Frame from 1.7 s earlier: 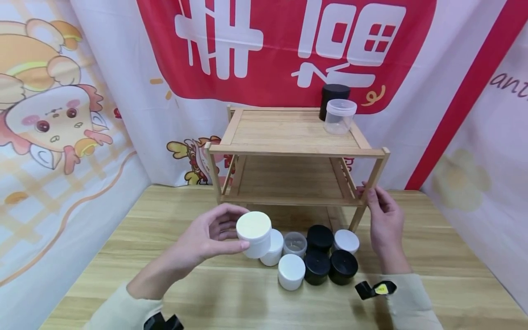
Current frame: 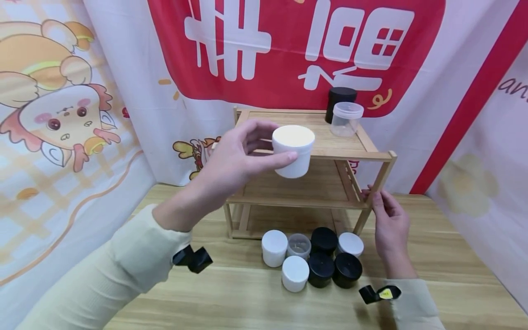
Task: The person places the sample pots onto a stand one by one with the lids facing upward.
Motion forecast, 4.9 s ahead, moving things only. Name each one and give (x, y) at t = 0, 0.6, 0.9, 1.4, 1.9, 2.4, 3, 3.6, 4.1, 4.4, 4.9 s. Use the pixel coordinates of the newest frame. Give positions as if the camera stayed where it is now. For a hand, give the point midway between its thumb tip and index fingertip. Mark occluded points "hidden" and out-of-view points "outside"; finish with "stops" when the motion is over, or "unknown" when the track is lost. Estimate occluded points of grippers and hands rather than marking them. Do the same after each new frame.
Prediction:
white sample pot: (293, 151) (319, 126) (327, 127) (342, 129) (348, 132) (352, 131) stops
left hand: (283, 143) (310, 116) (320, 117) (336, 119) (341, 123) (346, 123) (350, 124) (335, 124) (318, 122) (312, 148) (280, 201)

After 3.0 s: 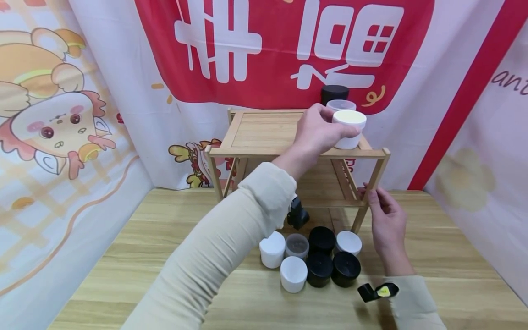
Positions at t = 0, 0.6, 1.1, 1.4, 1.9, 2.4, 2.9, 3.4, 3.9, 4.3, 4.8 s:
left hand: (342, 123) (327, 123) (309, 122) (303, 148) (273, 202) (258, 225) (259, 228) (262, 233) (267, 236) (269, 242) (269, 243)

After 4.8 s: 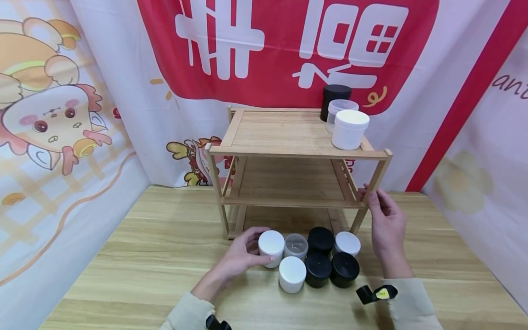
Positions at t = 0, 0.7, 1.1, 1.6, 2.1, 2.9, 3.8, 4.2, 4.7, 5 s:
white sample pot: (271, 248) (271, 249) (266, 242) (261, 234) (259, 229) (262, 204) (277, 182) (276, 165) (284, 139) (290, 130)
left hand: (268, 243) (268, 243) (264, 237) (258, 228) (257, 223) (258, 194) (274, 172) (275, 154) (283, 127) (288, 119)

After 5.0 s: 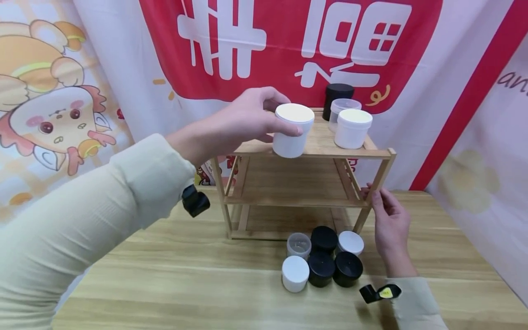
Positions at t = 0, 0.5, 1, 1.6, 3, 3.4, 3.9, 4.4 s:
white sample pot: (293, 130) (295, 122) (303, 117) (307, 109) (310, 103) stops
left hand: (290, 119) (293, 112) (299, 106) (303, 98) (301, 100) (300, 100) (300, 100) (289, 99)

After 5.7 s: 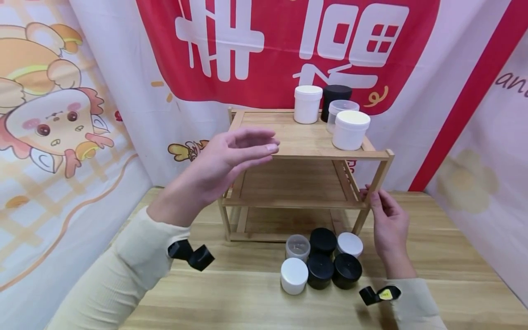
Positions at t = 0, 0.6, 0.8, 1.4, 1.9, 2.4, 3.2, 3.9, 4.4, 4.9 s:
left hand: (268, 142) (266, 189) (271, 207) (276, 233) (279, 247) (282, 254) (283, 268) (285, 272) stops

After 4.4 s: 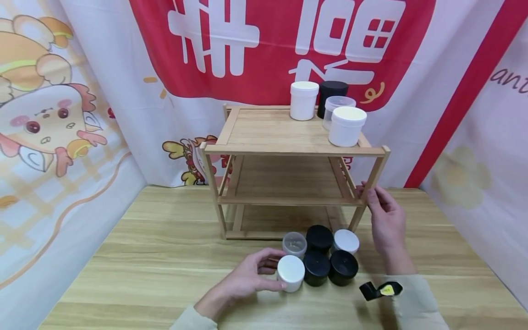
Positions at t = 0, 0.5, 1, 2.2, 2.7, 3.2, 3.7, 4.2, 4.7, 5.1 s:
white sample pot: (290, 273) (291, 274) (291, 274) (288, 272) (283, 261) (280, 237) (281, 217) (289, 210) (291, 183) (298, 157)
left hand: (284, 269) (284, 271) (284, 271) (281, 268) (276, 256) (272, 232) (271, 210) (279, 203) (281, 174) (290, 146)

